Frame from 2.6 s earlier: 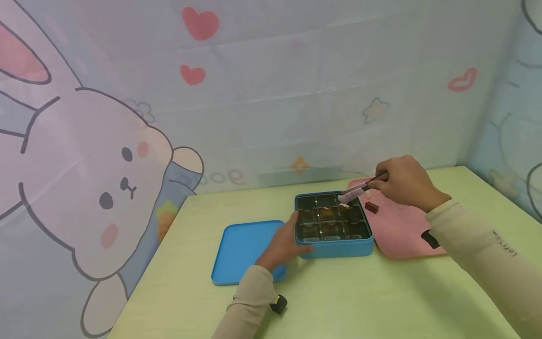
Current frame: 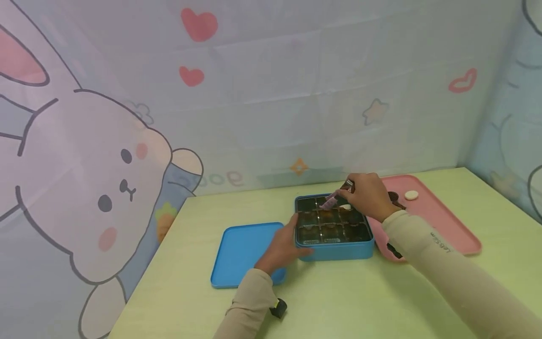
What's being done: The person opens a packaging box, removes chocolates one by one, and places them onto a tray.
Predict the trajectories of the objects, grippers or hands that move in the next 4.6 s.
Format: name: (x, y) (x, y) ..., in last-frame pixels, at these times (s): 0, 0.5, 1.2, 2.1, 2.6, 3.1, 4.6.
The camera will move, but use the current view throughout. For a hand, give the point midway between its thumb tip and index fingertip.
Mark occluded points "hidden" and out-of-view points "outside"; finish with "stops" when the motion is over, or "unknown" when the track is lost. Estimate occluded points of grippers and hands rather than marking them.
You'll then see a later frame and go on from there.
pink-tipped metal tongs: (335, 198) (333, 199) (331, 200) (336, 189) (375, 176) (424, 179) (404, 185)
white oval chocolate: hidden hidden hidden (329, 202) (357, 188) (403, 191) (421, 207)
right hand: (336, 192) (331, 193) (329, 192) (341, 180) (381, 168) (429, 173) (414, 178)

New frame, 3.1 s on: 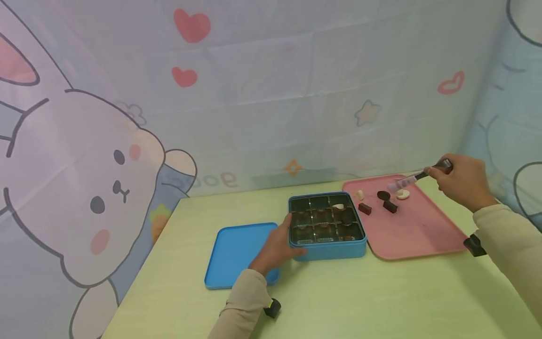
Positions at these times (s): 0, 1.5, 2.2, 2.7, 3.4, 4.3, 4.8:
pink-tipped metal tongs: (413, 179) (395, 185) (360, 219) (358, 219) (360, 214) (361, 210) (356, 211)
white oval chocolate: (393, 190) (410, 204) stops
right hand: (418, 173) (404, 178) (359, 209) (355, 212) (358, 205) (358, 194) (352, 196)

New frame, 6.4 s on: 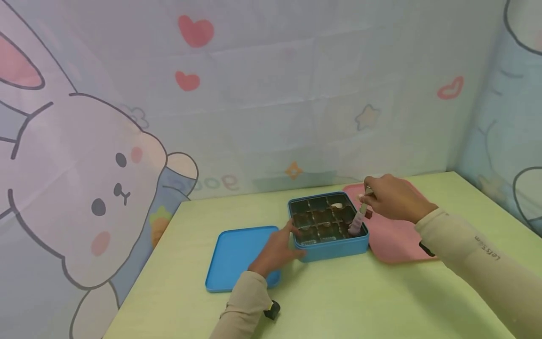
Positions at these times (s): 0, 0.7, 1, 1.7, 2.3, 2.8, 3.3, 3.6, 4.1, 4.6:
pink-tipped metal tongs: (361, 214) (361, 212) (347, 215) (346, 220) (347, 224) (356, 215) (375, 207) (400, 200) (405, 215) (400, 206)
brown rectangular chocolate: hidden hidden hidden hidden hidden (344, 230) (351, 219) (374, 208) (380, 226) (380, 229)
left hand: (300, 235) (301, 240) (299, 243) (297, 245) (296, 247) stops
right hand: (355, 199) (357, 198) (343, 202) (340, 199) (344, 211) (354, 205) (384, 194) (411, 188) (410, 204) (410, 196)

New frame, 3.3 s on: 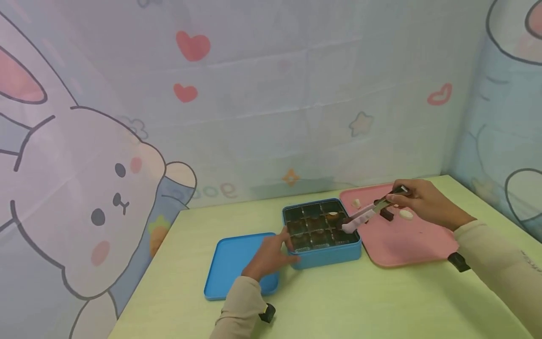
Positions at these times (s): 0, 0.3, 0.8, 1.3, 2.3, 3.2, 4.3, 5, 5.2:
pink-tipped metal tongs: (371, 211) (395, 204) (400, 219) (395, 209) (348, 213) (345, 215) (373, 194) (409, 207) (410, 212)
brown rectangular chocolate: (347, 223) (369, 212) (376, 230) stops
dark square chocolate: hidden hidden hidden hidden hidden hidden (354, 205) (396, 223) (397, 228)
left hand: (293, 251) (291, 252) (291, 252) (291, 253) (291, 237) stops
right hand: (379, 198) (405, 192) (405, 208) (405, 200) (351, 203) (347, 206) (378, 187) (414, 198) (414, 202)

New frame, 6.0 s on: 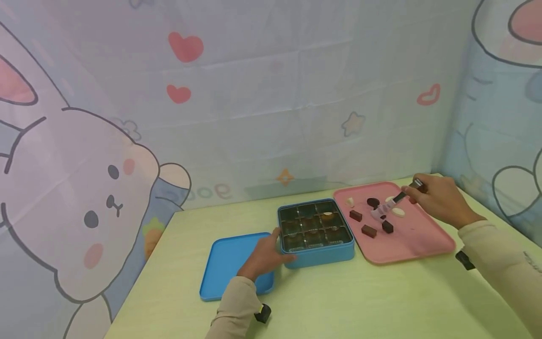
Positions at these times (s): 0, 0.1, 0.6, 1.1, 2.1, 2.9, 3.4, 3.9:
pink-tipped metal tongs: (392, 202) (388, 199) (358, 191) (335, 192) (331, 199) (330, 200) (329, 196) (335, 187)
cream oval chocolate: (327, 214) (327, 214) (327, 214) (327, 214) (326, 214) (324, 214) (321, 212) (325, 203)
right hand: (398, 192) (394, 191) (362, 182) (338, 181) (325, 189) (325, 192) (327, 187) (335, 178)

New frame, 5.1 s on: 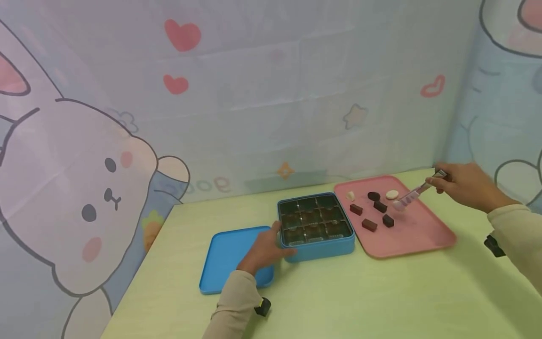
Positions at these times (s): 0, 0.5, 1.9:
pink-tipped metal tongs: (415, 194) (428, 203) (470, 191)
cream oval chocolate: (398, 206) (410, 217) (410, 217)
right hand: (419, 183) (430, 193) (482, 191)

